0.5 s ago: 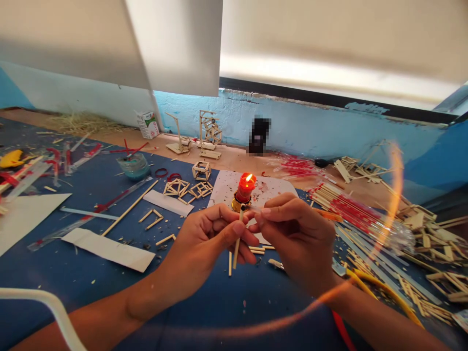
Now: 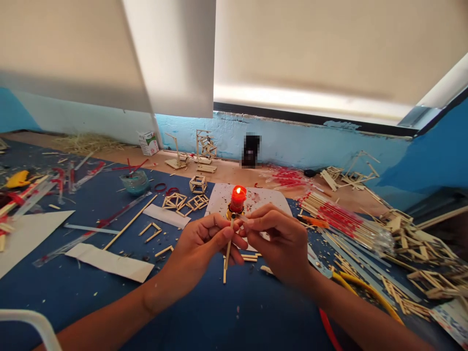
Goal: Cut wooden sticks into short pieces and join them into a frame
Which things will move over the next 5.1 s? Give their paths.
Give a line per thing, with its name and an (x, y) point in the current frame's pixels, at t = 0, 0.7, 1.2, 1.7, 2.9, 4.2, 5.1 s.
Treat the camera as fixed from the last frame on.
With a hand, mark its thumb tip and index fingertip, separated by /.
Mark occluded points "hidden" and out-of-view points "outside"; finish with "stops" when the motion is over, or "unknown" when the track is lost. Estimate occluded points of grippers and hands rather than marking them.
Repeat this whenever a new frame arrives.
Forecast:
short wooden stick: (229, 248) (231, 245) (228, 212) (225, 250) (238, 259) (235, 255) (228, 259)
small glue stick piece with a blackened tip: (240, 223) (251, 214) hidden hidden hidden hidden hidden
left hand: (239, 227)/(239, 239) (244, 220)/(239, 232) (244, 195)/(240, 205) (245, 226)/(242, 235) (219, 250)/(221, 229) (221, 275)/(231, 248) (223, 278)/(232, 247)
right hand: (243, 230)/(246, 234) (256, 211)/(261, 219) (283, 190)/(279, 188) (291, 222)/(287, 225) (254, 262)/(245, 263) (256, 250)/(249, 267) (237, 257)/(229, 263)

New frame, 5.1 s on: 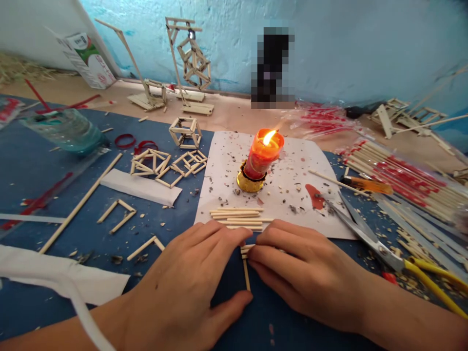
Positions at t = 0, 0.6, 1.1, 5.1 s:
right hand: (261, 255)/(248, 263) (254, 258)/(247, 263) (257, 265)/(251, 274) (260, 75)/(272, 75)

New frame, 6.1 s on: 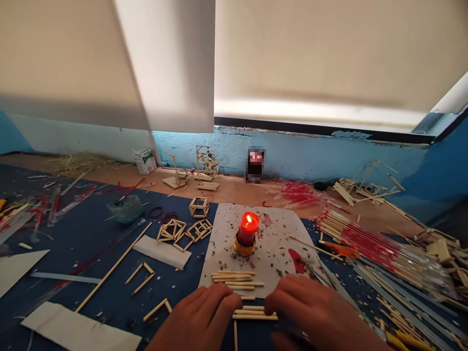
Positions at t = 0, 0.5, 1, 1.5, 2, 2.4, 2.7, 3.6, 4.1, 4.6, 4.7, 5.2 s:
short wooden stick: (254, 317) (242, 320) (242, 314) (242, 314) (244, 314) (269, 333) stops
short wooden stick: (245, 298) (245, 298) (245, 298) (245, 298) (245, 298) (245, 298) (247, 304) (225, 296) (272, 320) (255, 330) (249, 324) (246, 316)
left hand: outside/(244, 304) (238, 342)/(247, 300) (241, 338)/(246, 319) (233, 336)/(245, 325) (232, 331)/(246, 325) (232, 330)/(246, 329) (234, 291)/(232, 296) (224, 291)/(225, 297) (274, 320)/(283, 306) (261, 317)/(265, 312) (255, 298)/(259, 308) (255, 290)/(255, 291)
right hand: (271, 316)/(276, 316) (256, 332)/(247, 337) (259, 332)/(245, 326) (261, 330)/(243, 323) (259, 331)/(241, 322) (308, 272)/(303, 276) (309, 259)/(305, 263) (272, 219)/(271, 218) (267, 221)/(265, 217) stops

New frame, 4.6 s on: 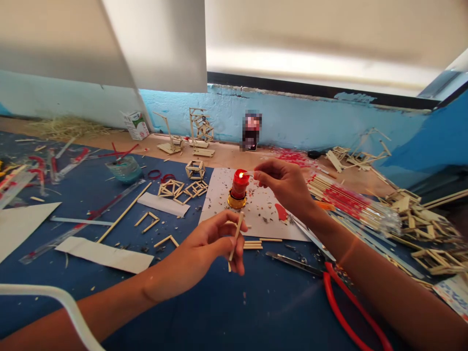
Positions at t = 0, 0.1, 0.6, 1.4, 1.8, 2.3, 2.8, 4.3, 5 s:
short wooden stick: (235, 238) (231, 236) (231, 232) (230, 233) (237, 249) (239, 257) (239, 259) (238, 202) (246, 212)
small glue stick piece with a blackened tip: (250, 175) (250, 175) (250, 175) (254, 170) (263, 211) (254, 228) (252, 231) (248, 187) hidden
left hand: (242, 236)/(246, 234) (239, 225)/(242, 232) (239, 220)/(240, 223) (243, 226)/(238, 225) (245, 243)/(239, 241) (246, 252)/(242, 247) (246, 252)/(241, 247) (248, 195)/(250, 195) (257, 198)/(255, 203)
right hand: (254, 175)/(255, 174) (254, 174)/(254, 174) (255, 174)/(254, 174) (259, 167)/(259, 173) (272, 212)/(272, 207) (263, 226)/(264, 230) (260, 230)/(261, 237) (255, 189)/(258, 192) (295, 187)/(298, 185)

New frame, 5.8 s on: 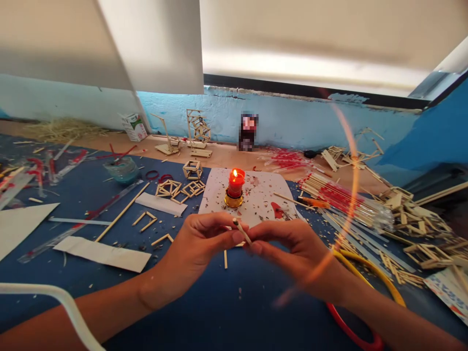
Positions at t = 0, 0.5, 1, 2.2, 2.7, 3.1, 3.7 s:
short wooden stick: (244, 233) (241, 249) (237, 251) (236, 247) (227, 249) (228, 250) (240, 245)
left hand: (249, 231)/(247, 234) (221, 259)/(223, 228) (227, 271)/(230, 231) (223, 262)/(231, 235) (223, 260)/(230, 234) (222, 262)/(229, 236) (224, 259)/(229, 243)
right hand: (249, 247)/(240, 246) (256, 248)/(250, 248) (252, 253)/(244, 249) (249, 250)/(243, 244) (232, 247)/(230, 253) (234, 247)/(236, 259) (286, 259)/(280, 257)

